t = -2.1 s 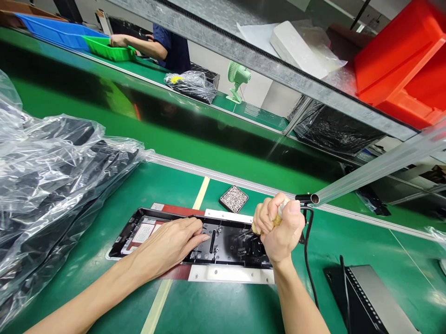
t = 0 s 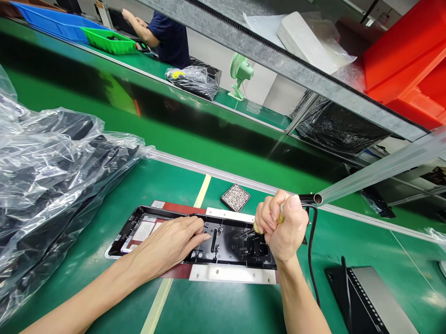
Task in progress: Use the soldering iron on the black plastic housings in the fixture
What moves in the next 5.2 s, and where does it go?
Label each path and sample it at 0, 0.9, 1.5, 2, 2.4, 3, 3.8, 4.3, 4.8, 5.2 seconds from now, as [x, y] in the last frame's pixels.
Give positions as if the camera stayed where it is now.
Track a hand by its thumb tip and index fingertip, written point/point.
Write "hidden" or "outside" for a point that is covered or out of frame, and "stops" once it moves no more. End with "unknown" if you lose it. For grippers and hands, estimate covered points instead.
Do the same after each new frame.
corded soldering iron with yellow handle: [276, 219] [276, 220] [278, 222] [274, 241] [241, 249] [235, 241] [247, 240] [242, 237] [245, 239] [247, 239]
left hand: [206, 233]/[194, 240] [206, 233]/[194, 239] [206, 233]/[193, 239] [206, 233]/[193, 240] [207, 233]/[193, 239] [207, 233]/[195, 239] [206, 231]/[195, 240] [214, 205]/[209, 222] [254, 208]/[286, 226] [268, 220]/[264, 242]
right hand: [292, 193]/[276, 220] [289, 195]/[276, 221] [275, 211]/[282, 222] [318, 206]/[298, 239] [264, 210]/[257, 243] [247, 210]/[245, 240] [235, 217]/[233, 244] [234, 214]/[230, 240] [254, 225]/[231, 249] [267, 225]/[236, 234]

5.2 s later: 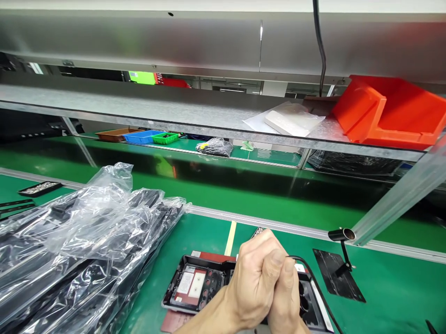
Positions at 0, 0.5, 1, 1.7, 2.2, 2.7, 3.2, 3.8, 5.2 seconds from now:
right hand: [285, 258]/[263, 272] [279, 254]/[253, 267] [279, 255]/[256, 272] [279, 255]/[256, 272] [279, 254]/[260, 276] [280, 254]/[261, 280] [282, 256]/[261, 278] [281, 255]/[261, 278] [275, 254]/[262, 278]

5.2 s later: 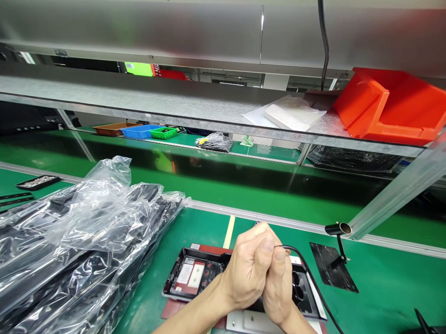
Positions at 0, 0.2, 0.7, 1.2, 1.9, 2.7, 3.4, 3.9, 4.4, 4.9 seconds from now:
corded soldering iron with yellow handle: [266, 262] [266, 262] [266, 261] [266, 261] [268, 262] [271, 267] stops
left hand: [271, 240]/[279, 265] [270, 240]/[278, 265] [271, 241]/[280, 267] [272, 241]/[280, 266] [276, 250]/[283, 267] [282, 248]/[300, 258] [283, 247]/[296, 266] [283, 248]/[295, 269] [280, 243]/[293, 261] [278, 241]/[292, 261]
right hand: [272, 246]/[259, 269] [271, 246]/[258, 270] [273, 245]/[257, 270] [272, 245]/[258, 271] [285, 248]/[261, 265] [280, 245]/[265, 261] unknown

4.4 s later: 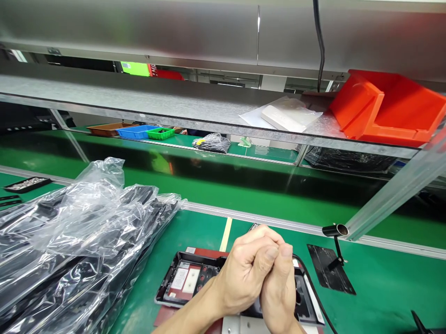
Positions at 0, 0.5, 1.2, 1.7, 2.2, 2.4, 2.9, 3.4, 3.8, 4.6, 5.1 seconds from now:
corded soldering iron with yellow handle: [267, 274] [266, 273] [265, 272] [262, 272] stops
left hand: [276, 247]/[290, 265] [273, 245]/[288, 265] [273, 250]/[287, 264] [273, 252]/[283, 267] [270, 250]/[277, 267] [270, 248]/[277, 265] [269, 249]/[278, 267] [267, 249]/[280, 265] stops
right hand: [275, 243]/[251, 259] [275, 245]/[244, 258] [272, 243]/[253, 265] [276, 243]/[266, 267] [279, 244]/[264, 268] [278, 244]/[264, 268] [278, 247]/[265, 270] [276, 247]/[262, 271] [275, 245]/[260, 268] [272, 245]/[261, 272] [274, 247]/[259, 272]

